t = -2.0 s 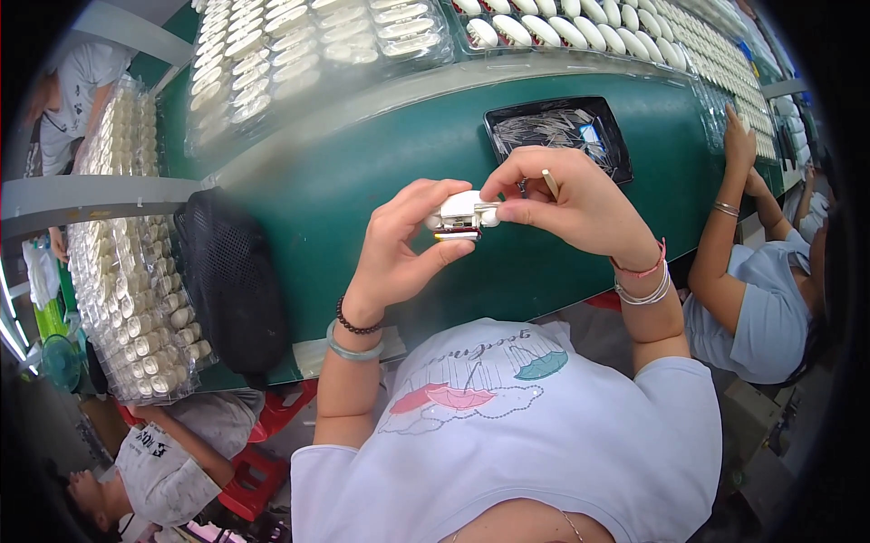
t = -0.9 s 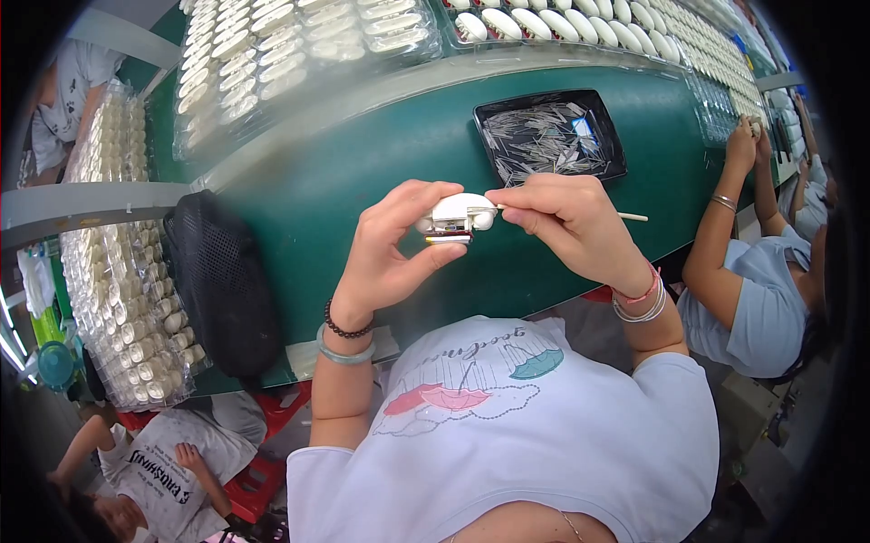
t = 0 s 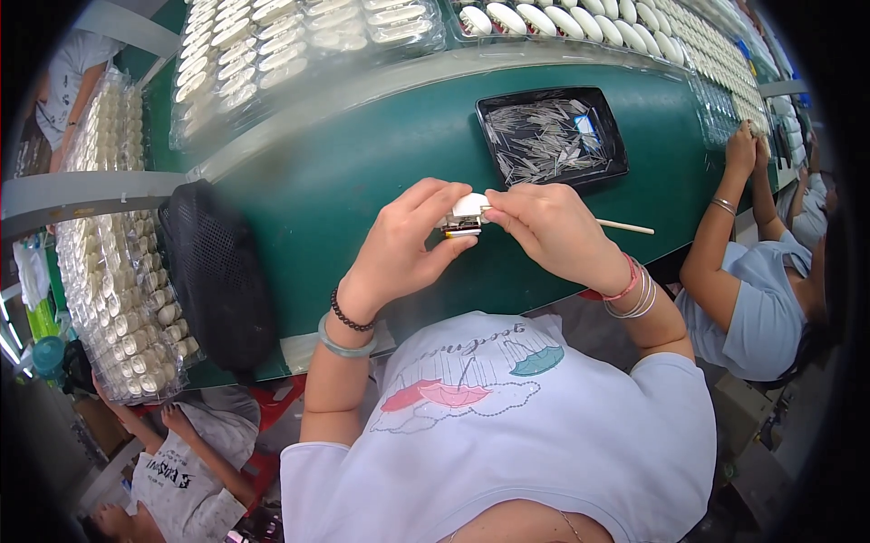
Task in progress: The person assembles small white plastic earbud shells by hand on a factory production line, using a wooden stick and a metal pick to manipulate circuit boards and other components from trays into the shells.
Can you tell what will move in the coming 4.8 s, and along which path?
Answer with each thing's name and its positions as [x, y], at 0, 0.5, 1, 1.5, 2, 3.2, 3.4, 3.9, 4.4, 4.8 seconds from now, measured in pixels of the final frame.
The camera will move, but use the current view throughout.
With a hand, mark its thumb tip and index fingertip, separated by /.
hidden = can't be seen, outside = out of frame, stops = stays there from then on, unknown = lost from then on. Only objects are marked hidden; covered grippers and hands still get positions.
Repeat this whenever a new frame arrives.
wooden stick: [571, 219] [571, 209] [576, 215] [585, 206] [584, 212] [521, 180] [516, 202] [537, 202] hidden hidden
white earbud case with lid: [464, 214] [457, 217] [460, 217] [461, 216] [464, 214] [471, 195] [475, 184] [463, 180] outside outside
left hand: [469, 238]/[469, 189] [465, 246]/[462, 189] [470, 245]/[467, 191] [465, 247]/[463, 186] [472, 246]/[465, 190] [441, 218]/[461, 176] [442, 207]/[449, 183] [428, 197]/[440, 176] [396, 178]/[407, 167] [373, 177]/[383, 171]
right hand: [500, 216]/[489, 199] [521, 215]/[503, 201] [515, 217]/[499, 206] [530, 211]/[511, 197] [524, 215]/[505, 206] [493, 221]/[482, 167] [475, 209]/[465, 170] [480, 200]/[457, 158] outside outside

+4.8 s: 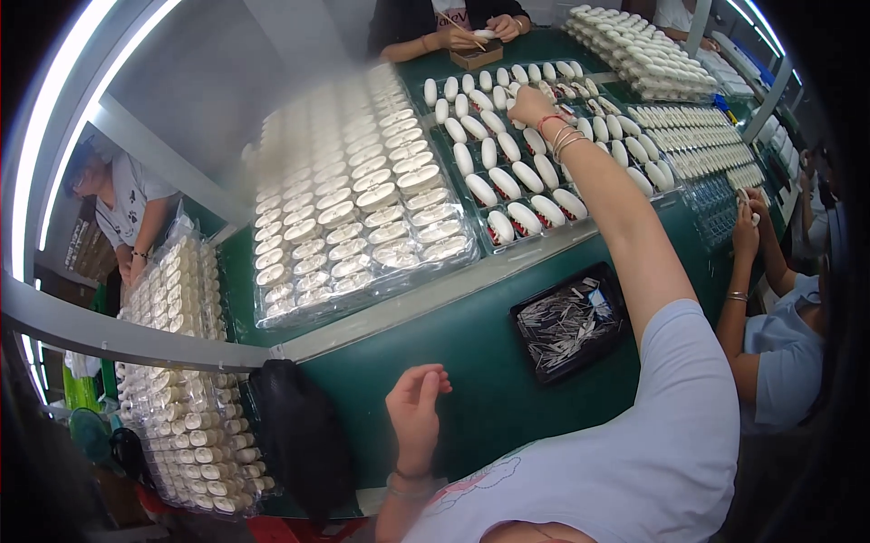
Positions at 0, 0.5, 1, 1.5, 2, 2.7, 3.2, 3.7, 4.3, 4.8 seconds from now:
wooden stick: hidden hidden [567, 152] [533, 393] [516, 399] [542, 381] [538, 368] [535, 383] [529, 385] [539, 377]
white earbud case body with circuit board: hidden hidden [528, 169] [460, 380] [474, 373] [521, 342] [499, 343] [480, 378] [476, 379] [492, 358]
left hand: [434, 373]/[442, 368] [433, 366]/[440, 362] [450, 372]/[457, 363] [467, 388]/[456, 355] [485, 398]/[457, 381] [252, 260]/[254, 251] [257, 273]/[254, 269] [432, 381]/[430, 369] [442, 356]/[448, 338] [454, 368]/[447, 338]
right hand: [511, 111]/[521, 100] [531, 113]/[540, 106] [543, 170]/[538, 161] [483, 396]/[480, 373] [490, 391]/[466, 351] [538, 347]/[506, 332] [517, 342]/[494, 334] [496, 388]/[478, 359] [487, 396]/[474, 367] [503, 368]/[488, 348]

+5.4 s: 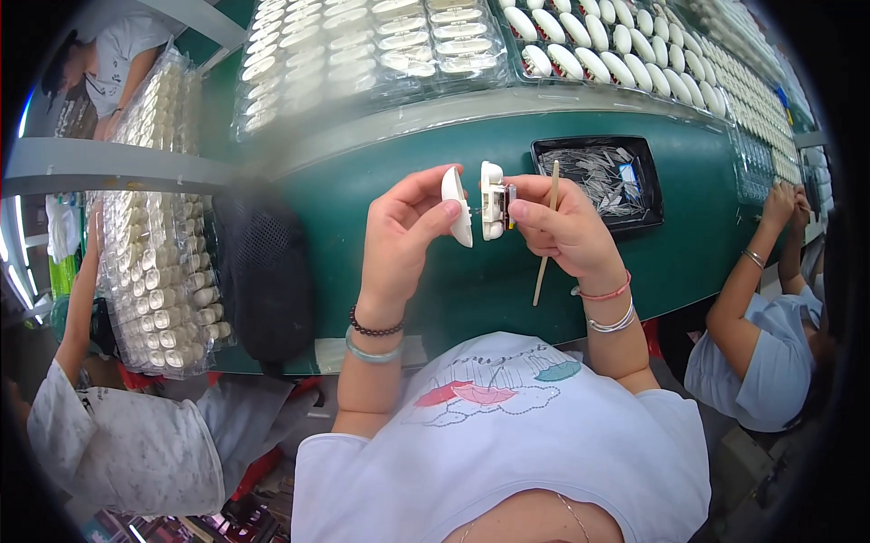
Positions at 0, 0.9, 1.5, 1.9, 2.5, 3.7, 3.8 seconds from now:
wooden stick: [546, 233] [542, 237] [543, 238] [544, 239] [536, 237] [611, 164] [615, 164]
white oval lid: [457, 206] [464, 212] [466, 213] [477, 215] [493, 193] stops
left hand: [455, 203]/[458, 168] [463, 204]/[468, 177] [467, 204]/[470, 177] [475, 219]/[478, 183] [496, 221]/[486, 179] [492, 230]/[483, 181] [496, 234]/[487, 181]

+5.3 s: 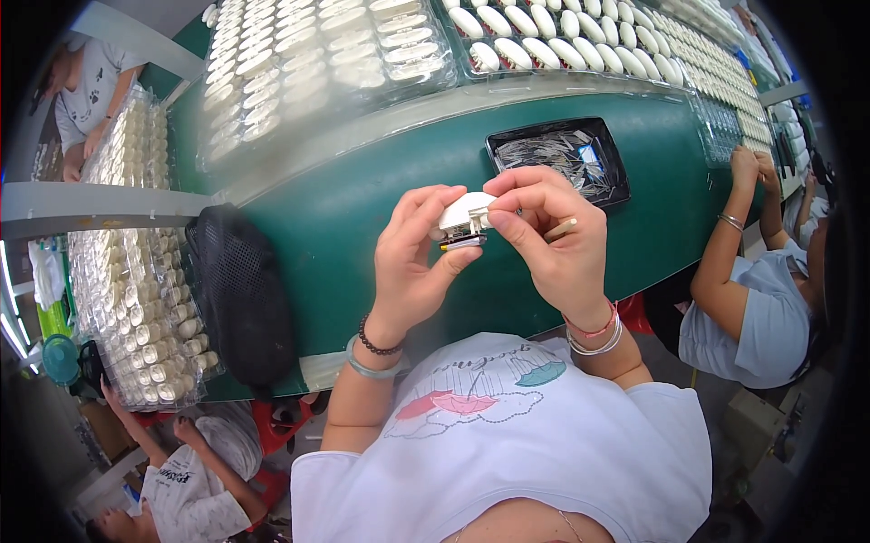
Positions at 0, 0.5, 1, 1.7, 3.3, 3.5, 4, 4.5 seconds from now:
wooden stick: [560, 228] [561, 231] [602, 207] [582, 243] [586, 242] [585, 242] [585, 248] [584, 239]
white earbud case body with circuit board: [464, 224] [464, 225] [470, 232] [478, 237] stops
white oval lid: [466, 206] [466, 208] [476, 215] [483, 222] stops
thin metal pin: [481, 210] [483, 213] [493, 221] [500, 227] hidden hidden hidden hidden
left hand: [482, 254]/[461, 188] [478, 248]/[462, 190] [479, 258]/[471, 198] [485, 263]/[482, 206] [487, 268]/[492, 214] [487, 268]/[493, 215] [492, 268]/[497, 219] [487, 263]/[492, 214]
right hand: [495, 215]/[498, 209] [503, 216]/[499, 207] [574, 217]/[560, 164] [534, 241]/[515, 213] [530, 246]/[521, 232] [529, 246]/[521, 233] [531, 248]/[519, 235] [534, 244]/[518, 226]

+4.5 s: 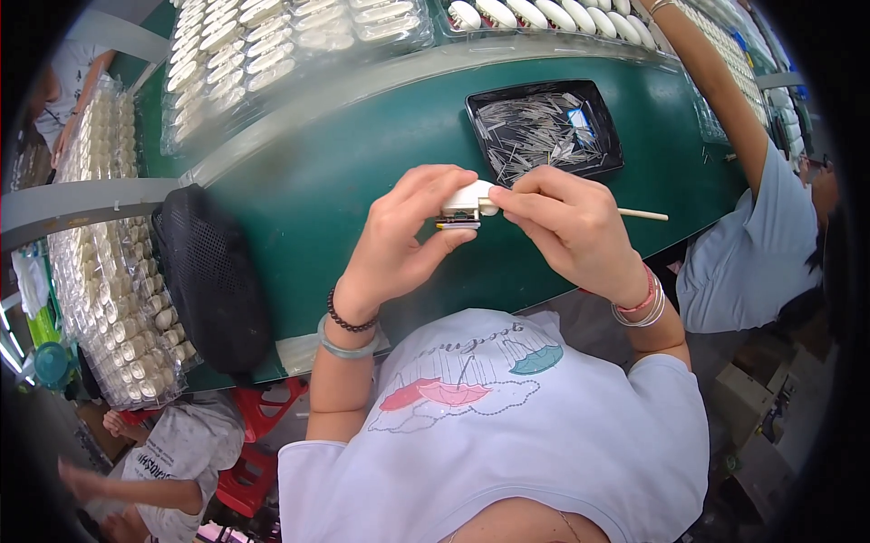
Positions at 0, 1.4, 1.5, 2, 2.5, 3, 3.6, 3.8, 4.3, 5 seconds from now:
wooden stick: [578, 208] [585, 218] [584, 215] [590, 210] [587, 213] [583, 193] [591, 204] [588, 204] [524, 197] [575, 206]
white earbud case body with circuit board: [465, 209] [468, 221] [468, 219] [463, 215] [464, 218] [448, 204] [455, 210] [457, 209] [454, 201] [455, 182]
white oval lid: [470, 193] [475, 205] [474, 202] [469, 197] [470, 200] [454, 186] [462, 192] [464, 193] [459, 182] [466, 171]
left hand: [469, 234]/[474, 179] [478, 245]/[482, 188] [478, 243]/[481, 187] [474, 246]/[469, 180] [476, 244]/[477, 186] [464, 237]/[455, 166] [469, 242]/[460, 169] [473, 238]/[466, 175] [468, 234]/[458, 164] [450, 208]/[430, 163]
right hand: [522, 212]/[503, 193] [528, 219]/[509, 206] [526, 220]/[508, 207] [537, 217]/[517, 197] [532, 216]/[511, 205] [538, 200]/[512, 180] [536, 214]/[514, 195] [532, 210]/[505, 194] [505, 211]/[483, 157] [473, 198]/[474, 162]

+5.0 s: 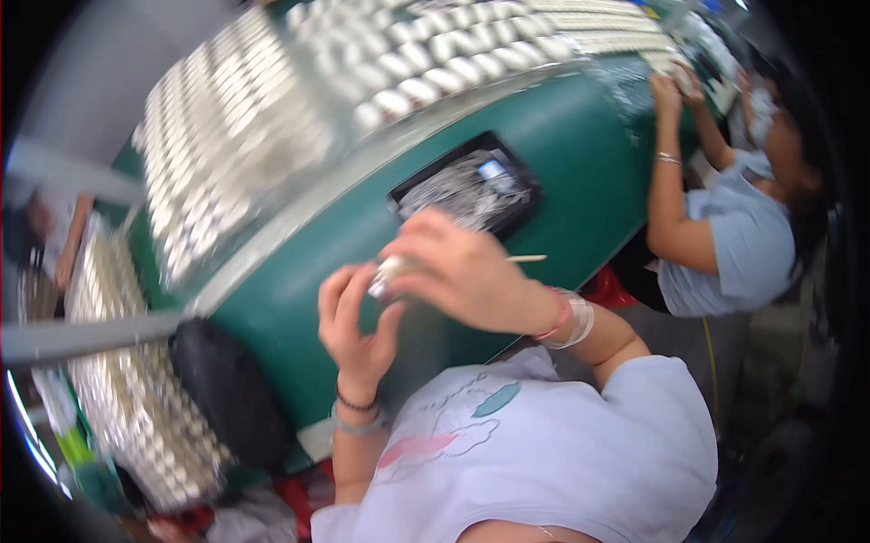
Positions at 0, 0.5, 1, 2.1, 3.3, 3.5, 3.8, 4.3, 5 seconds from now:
wooden stick: [489, 261] [396, 252] [398, 277] hidden [396, 51] [416, 185] [409, 256] [477, 218] [439, 258]
white earbud case body with circuit board: [387, 277] [369, 286] [358, 283] outside hidden hidden hidden hidden hidden
white oval lid: [393, 265] [378, 266] [361, 277] outside hidden hidden hidden hidden hidden
white earbud case body with circuit board: hidden hidden hidden hidden [376, 60] [354, 183] [352, 255] [406, 216] [382, 244]
left hand: [394, 297]/[366, 267] [350, 295]/[350, 270] [341, 293]/[339, 267] [340, 279]/[348, 270] [355, 276]/[356, 258] [349, 270]/[337, 235] [340, 266]/[330, 233] [340, 250]/[336, 222] [211, 165]/[205, 164]
right hand: [402, 287]/[394, 258] [385, 287]/[366, 268] [387, 302]/[372, 275] outside [392, 67]/[381, 40] [379, 191]/[348, 162] [384, 253]/[342, 242] [411, 249]/[394, 194] [402, 243]/[372, 241]

